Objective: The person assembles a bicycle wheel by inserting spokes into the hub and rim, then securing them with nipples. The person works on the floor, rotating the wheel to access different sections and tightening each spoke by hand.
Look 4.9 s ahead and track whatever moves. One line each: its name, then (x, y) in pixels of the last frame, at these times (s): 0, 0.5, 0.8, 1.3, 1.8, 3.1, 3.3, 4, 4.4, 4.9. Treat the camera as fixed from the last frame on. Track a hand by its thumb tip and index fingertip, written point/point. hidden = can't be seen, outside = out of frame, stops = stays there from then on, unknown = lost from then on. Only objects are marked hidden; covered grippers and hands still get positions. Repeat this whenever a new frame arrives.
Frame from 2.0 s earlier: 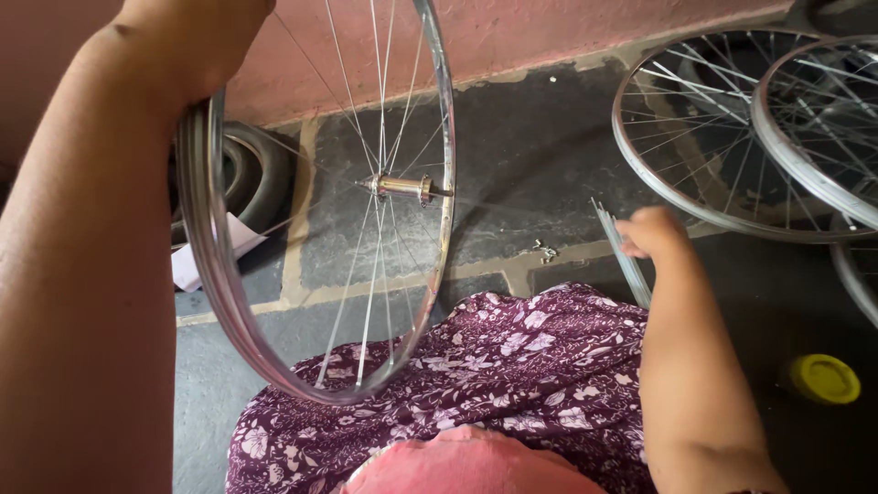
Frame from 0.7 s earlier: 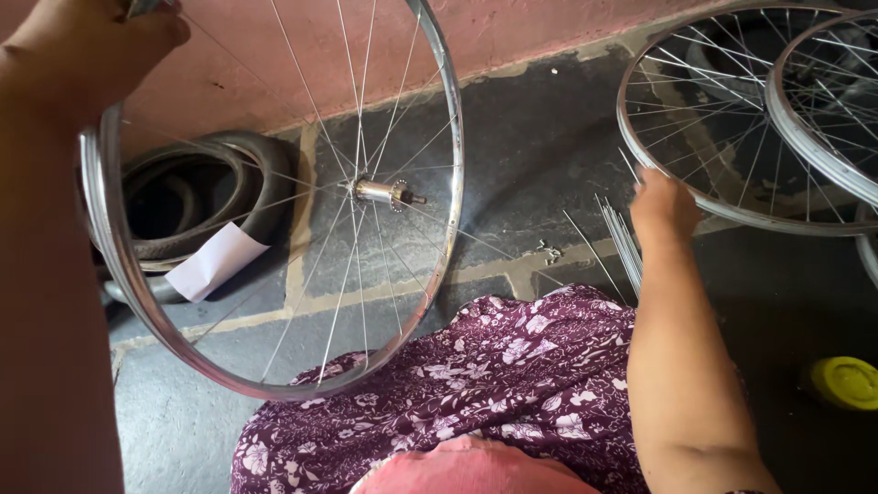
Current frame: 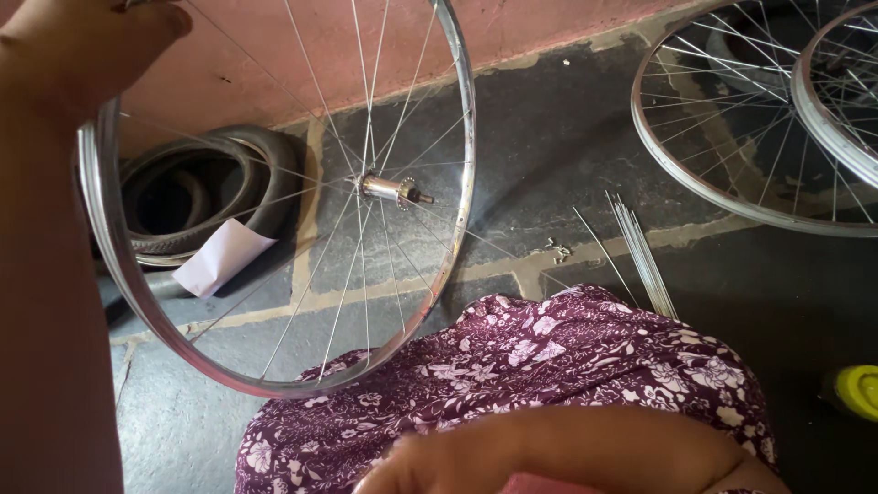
partly laced silver bicycle wheel: (370, 185) (369, 186) (364, 188) (363, 189) (365, 186) (362, 188) (362, 188) (349, 206) (357, 204) (400, 198)
thin metal spoke: (571, 165) (503, 185) (489, 202) (488, 200) (489, 197) (480, 201) (465, 202) (442, 202) (406, 195) (387, 191)
left hand: (171, 29)/(155, 29) (155, 51)/(163, 48) (158, 63)/(162, 54) (156, 66)/(156, 54) (160, 62)/(158, 47) (159, 68)/(149, 43) (160, 67)/(149, 41) (122, 146)/(104, 113) (176, 290)/(134, 231) (346, 389)/(318, 357)
right hand: (393, 471)/(366, 471) (589, 222)/(579, 216) (573, 220)/(561, 219) (558, 222)/(550, 215) (559, 222)/(552, 215) (547, 226)/(541, 220) (527, 227)/(526, 223) (518, 217)/(514, 215) (491, 213)/(485, 203) (473, 186)/(476, 179)

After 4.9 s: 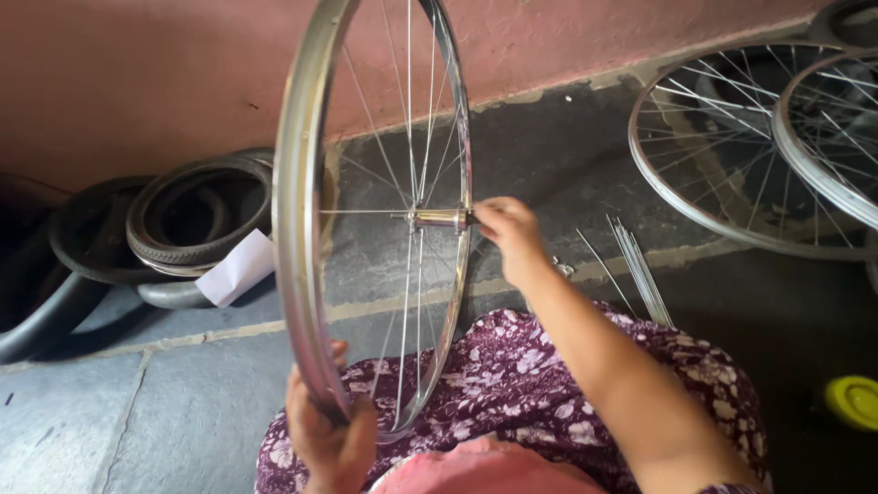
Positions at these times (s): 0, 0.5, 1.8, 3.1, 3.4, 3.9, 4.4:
partly laced silver bicycle wheel: (416, 217) (414, 217) (410, 217) (393, 221) (395, 222) (392, 223) (400, 221)
left hand: (361, 395)/(338, 361) (316, 242)/(326, 235) (327, 209)/(333, 209) (328, 124)/(270, 119) (320, 111)/(326, 103) (275, 136)/(294, 121) (227, 277)/(239, 226)
right hand: (482, 209)/(484, 202) (439, 232)/(463, 195) (435, 233)/(456, 202) (414, 244)/(432, 217) (419, 245)/(436, 218) (412, 245)/(430, 218) (423, 227)/(423, 219)

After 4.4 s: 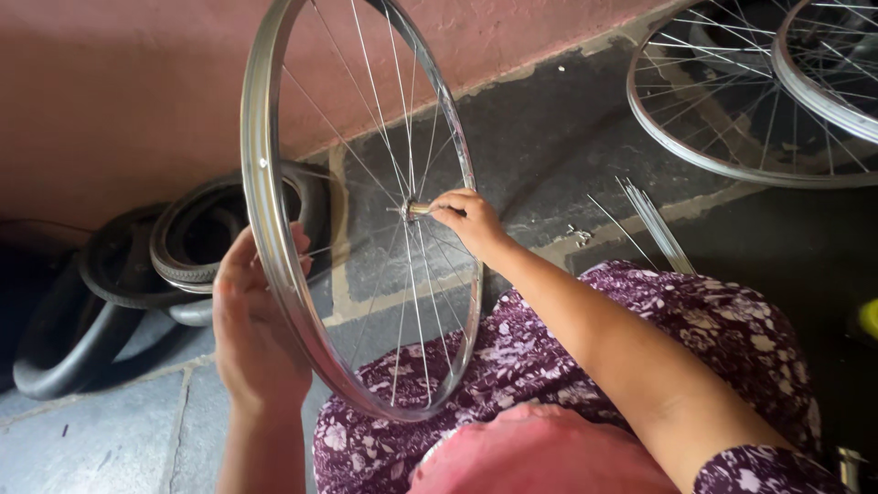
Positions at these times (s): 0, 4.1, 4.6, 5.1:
partly laced silver bicycle wheel: (413, 210) (465, 193) stops
right hand: (435, 215)/(433, 207) (441, 153)/(453, 157) (447, 158)/(454, 161) (470, 171)/(458, 165)

